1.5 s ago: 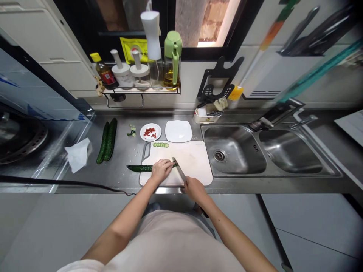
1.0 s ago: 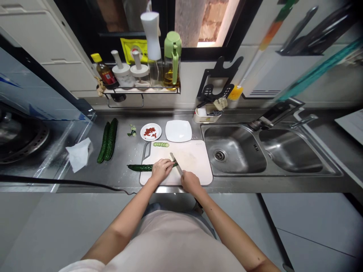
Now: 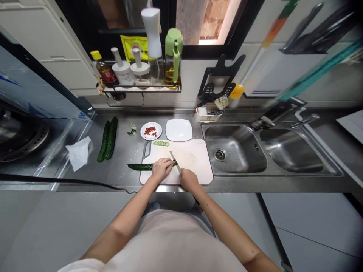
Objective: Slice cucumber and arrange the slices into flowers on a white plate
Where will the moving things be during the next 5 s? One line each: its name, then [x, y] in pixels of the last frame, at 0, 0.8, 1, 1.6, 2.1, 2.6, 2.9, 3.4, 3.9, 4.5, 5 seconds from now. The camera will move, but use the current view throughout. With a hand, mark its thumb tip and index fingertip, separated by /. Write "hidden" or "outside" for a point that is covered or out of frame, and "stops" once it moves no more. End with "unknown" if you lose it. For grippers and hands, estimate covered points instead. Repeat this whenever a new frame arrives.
kitchen knife with black handle: [178, 166] [178, 166] [176, 164] [179, 170] [178, 167] [174, 159] [177, 166] [182, 171] [185, 171] [187, 172] [188, 168]
round cucumber slice: hidden hidden hidden hidden hidden hidden hidden [174, 160] [177, 160] [179, 161] [167, 146]
left hand: [172, 164]/[175, 162] [172, 164]/[175, 162] [172, 164]/[174, 162] [172, 164]/[174, 163] [172, 165]/[174, 163] [172, 164]/[174, 163] [172, 164]/[174, 163] [171, 161]/[171, 156] [175, 160]/[175, 155] [180, 162]/[181, 160] [169, 146]/[168, 146]
right hand: [182, 174]/[181, 174] [183, 174]/[181, 175] [181, 172]/[180, 172] [185, 180]/[184, 180] [183, 176]/[182, 176] [180, 168]/[178, 168] [183, 174]/[182, 175] [188, 181]/[188, 181] [189, 180]/[191, 170] [191, 180]/[192, 171] [195, 180]/[196, 172]

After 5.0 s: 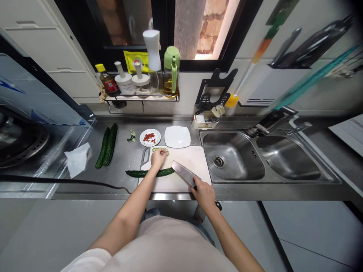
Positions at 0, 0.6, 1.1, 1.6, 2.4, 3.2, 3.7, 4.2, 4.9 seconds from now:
kitchen knife with black handle: [186, 175] [186, 174] [189, 171] [187, 169] [187, 167] [186, 168] [186, 167] [184, 168] [175, 174]
long cucumber with a cut end: [148, 174] [148, 174] [148, 174] [150, 173] [129, 168] stops
round cucumber slice: [166, 153] [167, 150] [167, 150] [167, 150] [167, 150] [167, 150] [168, 150] [165, 156] [161, 163]
left hand: [167, 153]/[166, 152] [165, 150]/[166, 150] [165, 168]/[164, 163] [156, 176]/[159, 168] [138, 161]/[132, 157] [163, 154]/[163, 151] [167, 151]/[168, 150] unknown
right hand: [193, 187]/[194, 179] [193, 186]/[194, 180] [194, 182]/[193, 180] [192, 177]/[192, 177] [191, 177]/[191, 178] [191, 177]/[191, 178] [191, 177]/[191, 179] [190, 177]/[190, 179] [182, 181]/[183, 182]

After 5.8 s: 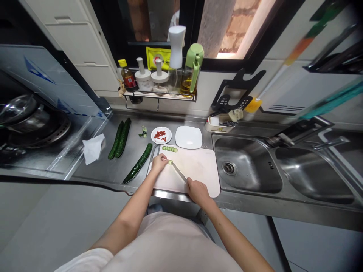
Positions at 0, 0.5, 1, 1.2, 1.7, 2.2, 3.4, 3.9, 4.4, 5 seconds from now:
kitchen knife with black handle: [181, 175] [180, 173] [179, 172] [179, 172] [180, 169] [180, 168] [181, 170] [190, 179] [201, 170] [201, 169]
round cucumber slice: [170, 162] [171, 162] [170, 162] [170, 162] [170, 162] [171, 162] [170, 162] [171, 162] [171, 162] [165, 157]
right hand: [190, 184]/[189, 184] [190, 182]/[187, 181] [188, 180]/[185, 178] [189, 179]/[185, 178] [191, 176]/[188, 175] [192, 173]/[189, 173] [193, 177]/[188, 176] [199, 187]/[199, 187] [204, 181]/[204, 180] [204, 179]/[204, 179]

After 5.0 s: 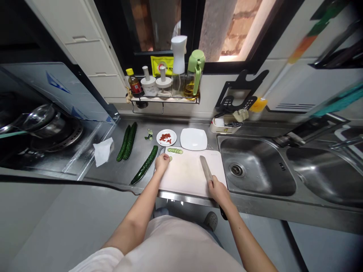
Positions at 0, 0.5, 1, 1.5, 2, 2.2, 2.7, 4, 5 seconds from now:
kitchen knife with black handle: [206, 171] [207, 171] [206, 171] [207, 172] [206, 171] [205, 171] [191, 177] stops
round cucumber slice: hidden [181, 152] [181, 152] [180, 152] [181, 164] stops
left hand: [170, 158]/[169, 158] [166, 156]/[166, 155] [179, 154]/[179, 150] [180, 152]/[181, 151] [180, 163]/[179, 161] [177, 163]/[179, 161] [176, 164]/[175, 163] stops
right hand: [210, 180]/[210, 181] [211, 180]/[210, 181] [211, 181]/[210, 181] [210, 181]/[210, 181] [211, 181]/[210, 181] [210, 181]/[210, 181] [199, 187]/[198, 186] [197, 186]/[193, 183] [197, 189]/[195, 186]

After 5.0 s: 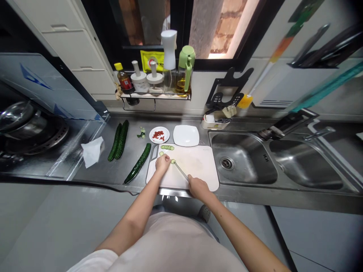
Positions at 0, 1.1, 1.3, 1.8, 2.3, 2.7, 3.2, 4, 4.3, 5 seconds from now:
kitchen knife with black handle: [183, 173] [182, 169] [182, 169] [190, 168] [195, 165] stops
round cucumber slice: [173, 161] [174, 161] [174, 161] [174, 161] [174, 161] [174, 162] [164, 155] hidden hidden hidden
round cucumber slice: hidden hidden hidden hidden hidden hidden [172, 148] [172, 148] [172, 148] [174, 160]
left hand: [170, 160]/[169, 159] [170, 160]/[169, 159] [170, 160]/[169, 159] [170, 160]/[169, 159] [170, 159]/[170, 158] [172, 161]/[173, 160] [164, 155]/[163, 154] [167, 151]/[168, 147] [171, 149]/[172, 146] [173, 160]/[172, 158]
right hand: [191, 183]/[189, 181] [194, 177]/[189, 175] [194, 177]/[190, 175] [196, 180]/[194, 172] [200, 178]/[203, 178] stops

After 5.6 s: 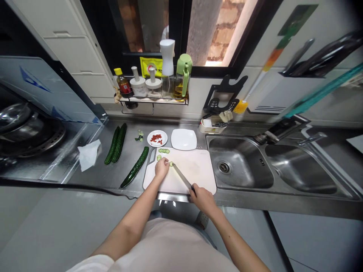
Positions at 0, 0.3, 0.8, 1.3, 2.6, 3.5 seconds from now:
right hand: [192, 190]/[193, 191] [191, 190]/[193, 191] [192, 189]/[192, 190] [190, 188]/[191, 188] [189, 186]/[190, 186] [192, 183]/[193, 182]

